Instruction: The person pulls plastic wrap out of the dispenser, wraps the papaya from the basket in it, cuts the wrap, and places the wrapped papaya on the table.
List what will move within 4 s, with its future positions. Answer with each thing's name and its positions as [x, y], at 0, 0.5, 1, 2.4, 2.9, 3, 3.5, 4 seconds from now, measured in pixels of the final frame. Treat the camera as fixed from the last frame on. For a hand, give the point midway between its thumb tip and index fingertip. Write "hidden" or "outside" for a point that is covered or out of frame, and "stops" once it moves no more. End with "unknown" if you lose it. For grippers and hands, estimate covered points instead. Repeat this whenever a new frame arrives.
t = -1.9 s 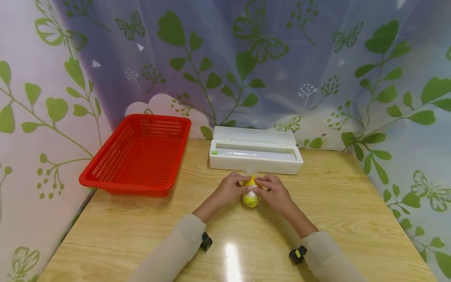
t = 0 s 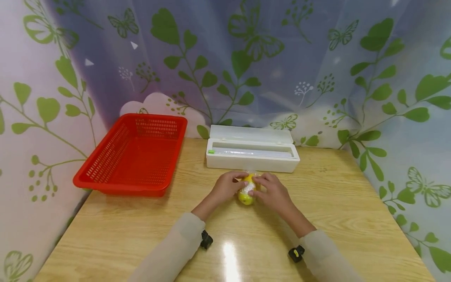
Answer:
right hand: [250, 184] [252, 184] [255, 182] [258, 192] [257, 207] stops

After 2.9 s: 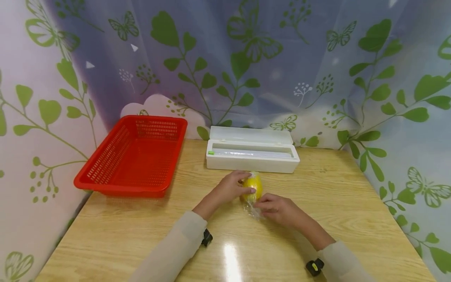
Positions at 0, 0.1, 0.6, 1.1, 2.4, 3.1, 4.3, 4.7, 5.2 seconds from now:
right hand: [256, 208] [256, 210] [254, 210] [255, 207] [253, 177] stops

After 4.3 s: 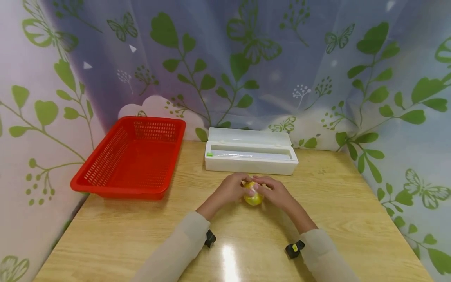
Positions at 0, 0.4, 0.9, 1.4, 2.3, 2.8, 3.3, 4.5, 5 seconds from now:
yellow papaya in plastic wrap: [253, 193] [254, 193] [253, 194] [253, 194] [245, 192] [242, 193] [248, 191] stops
left hand: [253, 185] [256, 182] [254, 182] [253, 183] [240, 185] [236, 185] [243, 184] stops
right hand: [252, 180] [254, 180] [253, 180] [252, 181] [254, 190] [250, 192] [254, 187] stops

